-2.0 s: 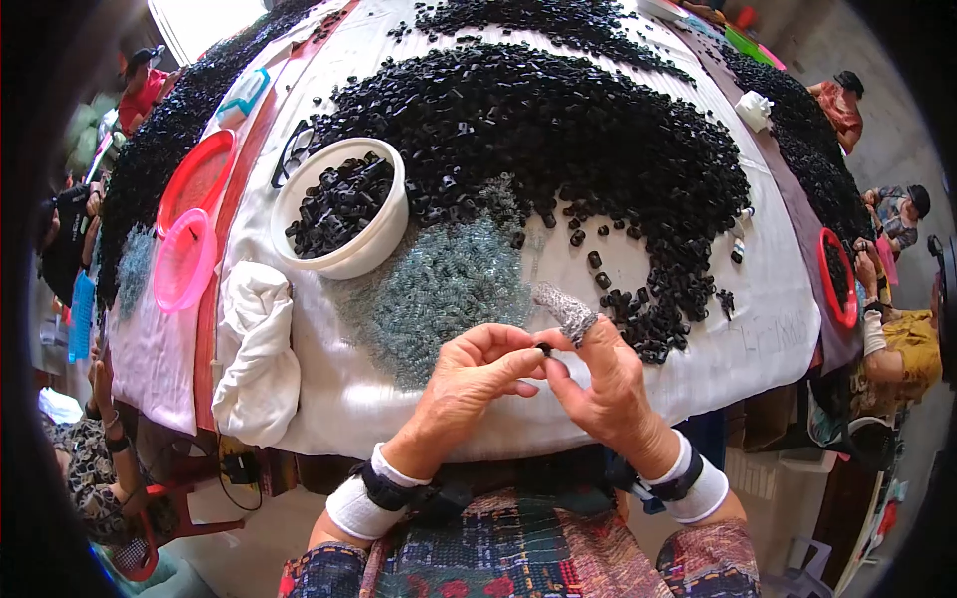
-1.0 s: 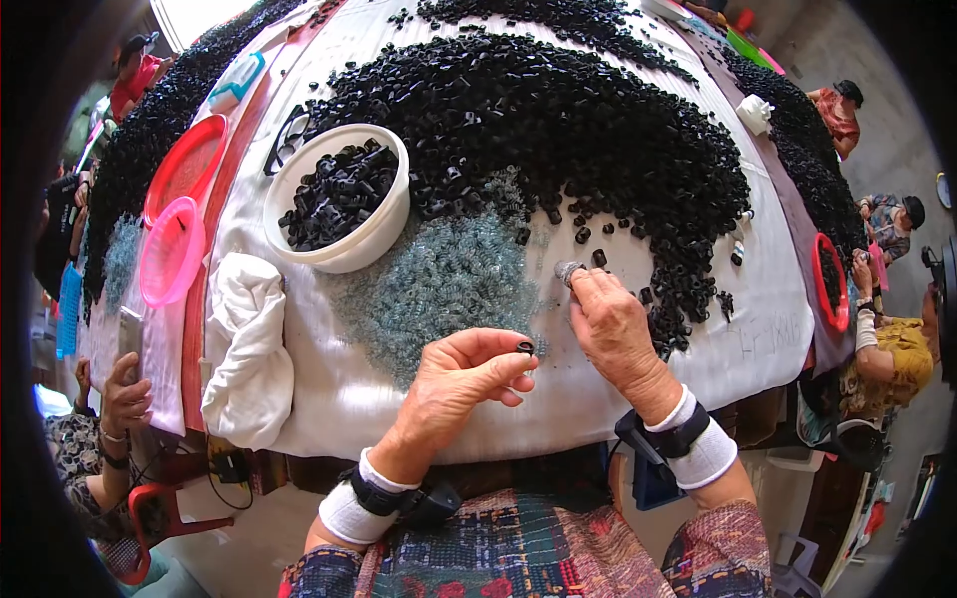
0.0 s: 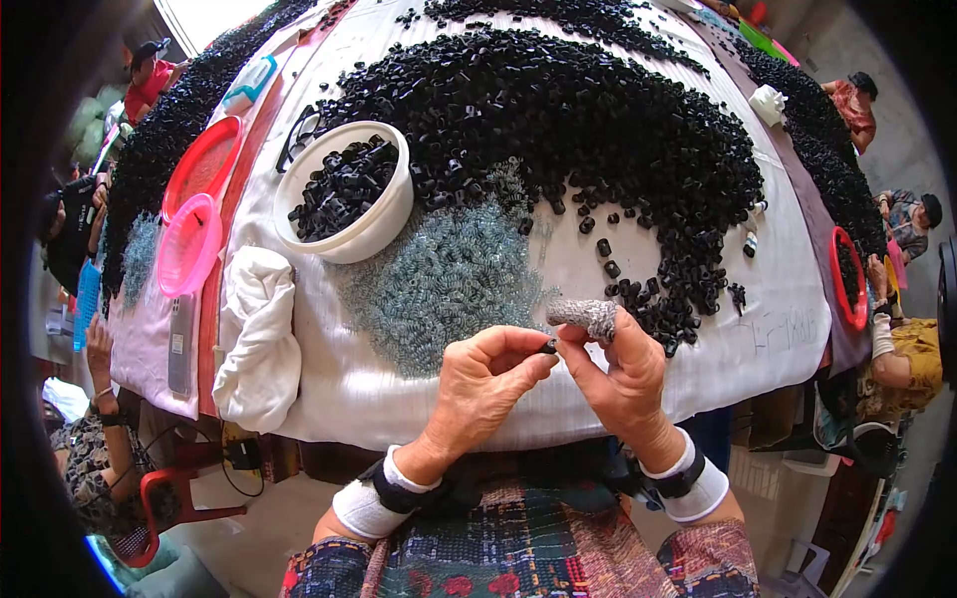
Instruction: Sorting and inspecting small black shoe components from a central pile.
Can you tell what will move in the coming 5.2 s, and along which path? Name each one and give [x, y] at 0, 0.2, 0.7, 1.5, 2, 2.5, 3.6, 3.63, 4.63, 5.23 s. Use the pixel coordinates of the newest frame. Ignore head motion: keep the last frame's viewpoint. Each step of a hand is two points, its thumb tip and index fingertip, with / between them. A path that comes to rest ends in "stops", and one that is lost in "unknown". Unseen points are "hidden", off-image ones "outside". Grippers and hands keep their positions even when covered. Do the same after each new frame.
small black plastic shell: [547, 348] [546, 348] [541, 348] [554, 366] [549, 367] [547, 368] [547, 366] [547, 366] [549, 356] [547, 350]
left hand: [551, 359]/[549, 342] [550, 360]/[547, 339] [541, 361]/[540, 344] [550, 379]/[551, 367] [548, 380]/[548, 365] [545, 380]/[546, 365] [543, 379]/[544, 364] [544, 379]/[544, 364] [547, 370]/[547, 356] [545, 363]/[546, 352]
right hand: [561, 341]/[568, 314] [564, 346]/[566, 320] [606, 333]/[608, 308] [635, 292]/[627, 271] [645, 273]/[646, 258] [657, 289]/[657, 262] [604, 275]/[599, 264] [604, 283]/[599, 271] [595, 291]/[587, 277] [600, 305]/[593, 292]

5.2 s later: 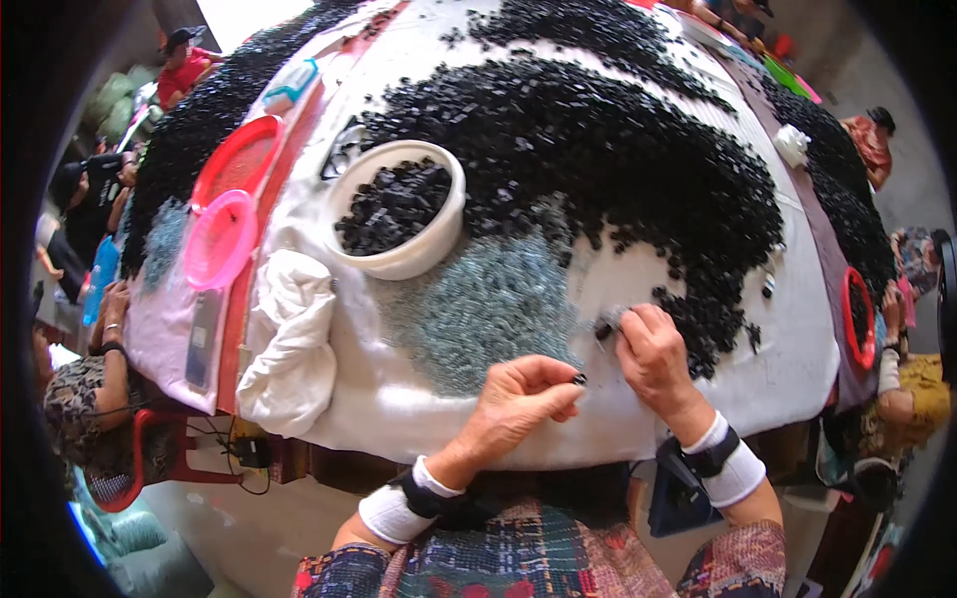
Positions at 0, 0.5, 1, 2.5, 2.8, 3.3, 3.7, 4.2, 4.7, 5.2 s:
right hand: [627, 338]/[622, 326] [603, 368]/[610, 336] [591, 374]/[600, 346] [592, 382]/[594, 366] [580, 393]/[592, 357] [566, 401]/[581, 370] [571, 397]/[588, 374] [573, 392]/[593, 378] [576, 396]/[601, 377] [580, 399]/[601, 377]

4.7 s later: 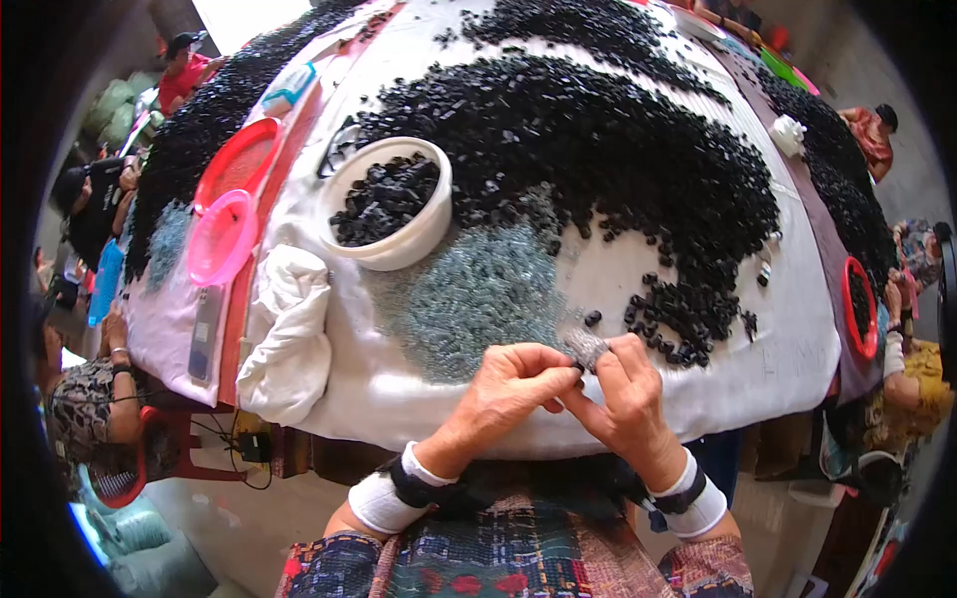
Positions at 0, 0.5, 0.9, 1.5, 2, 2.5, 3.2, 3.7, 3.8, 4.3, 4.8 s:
small black plastic shell: [577, 369] [584, 372] [409, 202] hidden hidden hidden hidden hidden hidden hidden hidden
small black plastic shell: hidden hidden hidden hidden [571, 349] [540, 347] [543, 358] [544, 364] [545, 365] [546, 361] [535, 355]
left hand: [573, 369]/[578, 373] [573, 371]/[580, 381] [383, 200]/[420, 213] [499, 296]/[520, 297] [552, 345]/[557, 334] [522, 337]/[531, 327] [532, 349]/[539, 343] [532, 362]/[537, 352] [534, 364]/[539, 350] [533, 364]/[540, 351] [522, 353]/[534, 343]
right hand: [568, 384]/[593, 365] [571, 387]/[592, 365] [674, 319]/[677, 305] [647, 304]/[638, 279] [573, 364]/[577, 333] [592, 339]/[595, 307] [625, 282]/[612, 255] [658, 325]/[651, 306] [653, 330]/[645, 313] [622, 345]/[615, 328] [609, 345]/[607, 324]

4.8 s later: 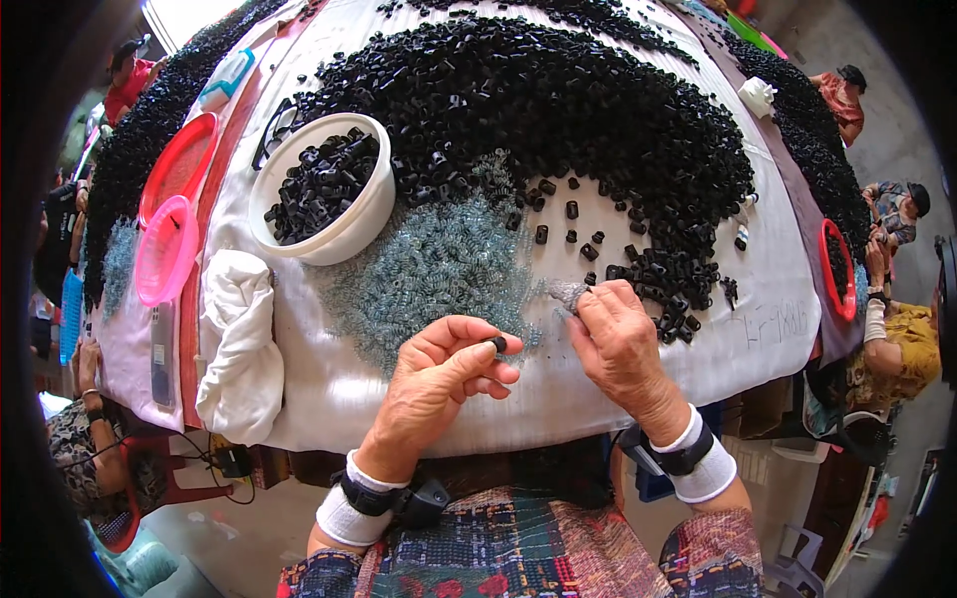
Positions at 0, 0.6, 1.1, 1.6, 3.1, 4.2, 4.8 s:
small black plastic shell: [498, 344] [516, 345] [535, 357] stops
left hand: [483, 342]/[495, 330] [515, 357]/[517, 338] [537, 368]/[532, 343] [533, 370]/[534, 349] [541, 377]/[539, 357] [538, 365]/[538, 359] [534, 363]/[539, 359]
right hand: [579, 321]/[575, 300] [571, 336]/[570, 313] [561, 366]/[555, 343] [588, 331]/[586, 307] [563, 356]/[561, 338] [551, 379]/[564, 360] [530, 378]/[549, 358]

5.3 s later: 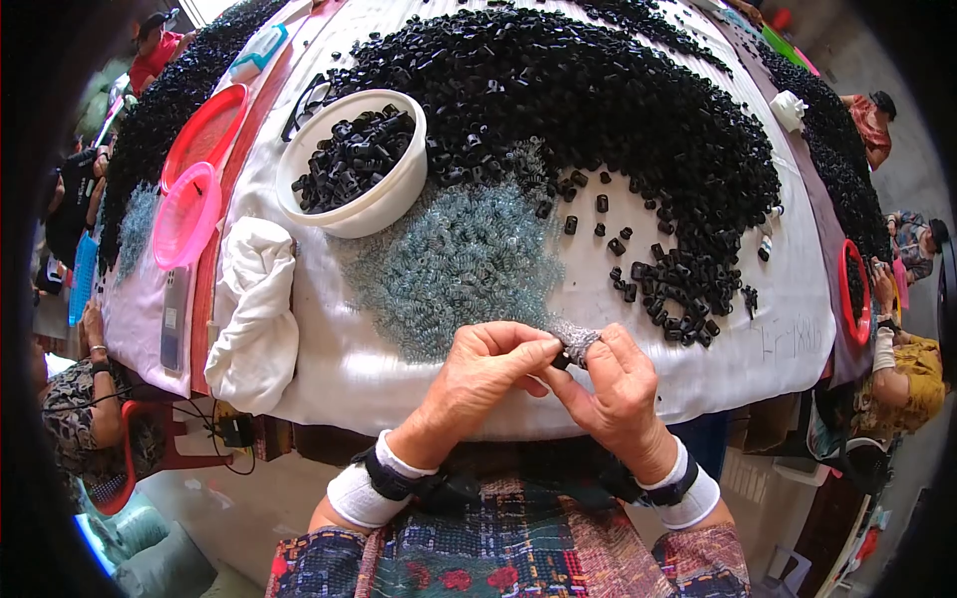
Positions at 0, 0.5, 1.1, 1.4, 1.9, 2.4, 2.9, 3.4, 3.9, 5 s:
small black plastic shell: [561, 360] [565, 367] [443, 229] [381, 160] hidden hidden hidden hidden hidden hidden
small black plastic shell: hidden hidden hidden hidden hidden [520, 325] [531, 343] [525, 346] [531, 348] hidden
left hand: [549, 344]/[555, 347] [552, 357]/[558, 352] [534, 332]/[543, 348] [355, 166]/[397, 174] [466, 246]/[485, 243] [519, 332]/[520, 322] [522, 351]/[527, 337] [519, 354]/[522, 341] [527, 360]/[529, 346] [569, 322]/[572, 330]
right hand: [553, 369]/[575, 355] [551, 375]/[578, 355] [579, 358]/[593, 319] [658, 281]/[659, 256] [628, 295]/[634, 266] [581, 314]/[575, 276] [635, 311]/[628, 288] [613, 309]/[611, 283] [621, 316]/[621, 291] [590, 335]/[592, 302]

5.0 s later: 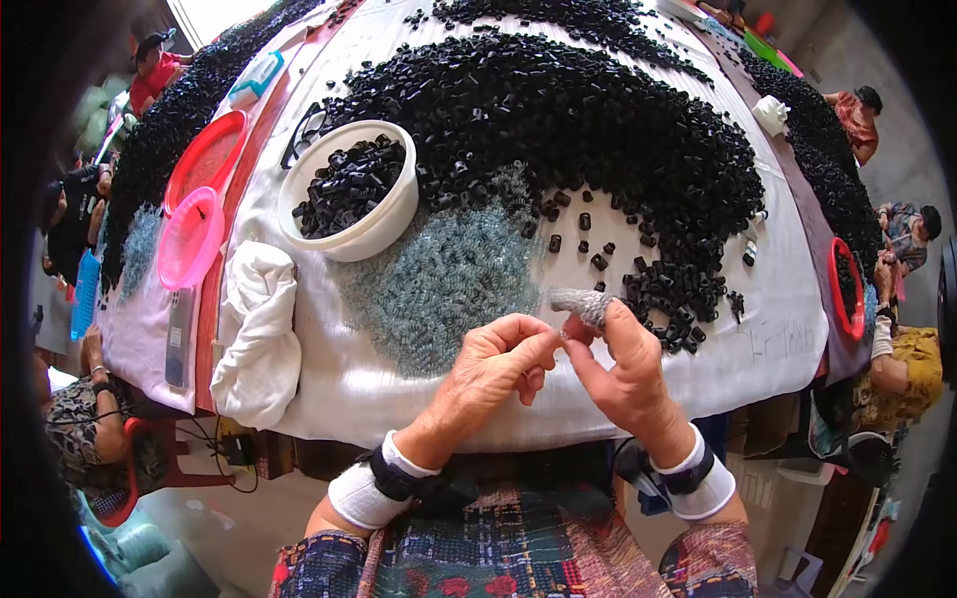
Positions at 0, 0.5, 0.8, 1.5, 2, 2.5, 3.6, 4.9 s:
small black plastic shell: hidden [543, 361] [542, 357] [538, 350] [541, 331] [555, 341] [554, 344] [539, 353]
left hand: [554, 334]/[557, 342] [563, 318]/[563, 354] [566, 316]/[567, 348] [548, 310]/[561, 323] [524, 319]/[549, 332] [553, 351]/[560, 333] [546, 357]/[550, 339] [532, 365]/[536, 353]
right hand: [575, 346]/[575, 314] [585, 337]/[589, 305] [584, 330]/[586, 300] [597, 331]/[601, 304] [587, 337]/[589, 318] [576, 337]/[585, 309] [585, 334]/[586, 314] [600, 249]/[591, 231]

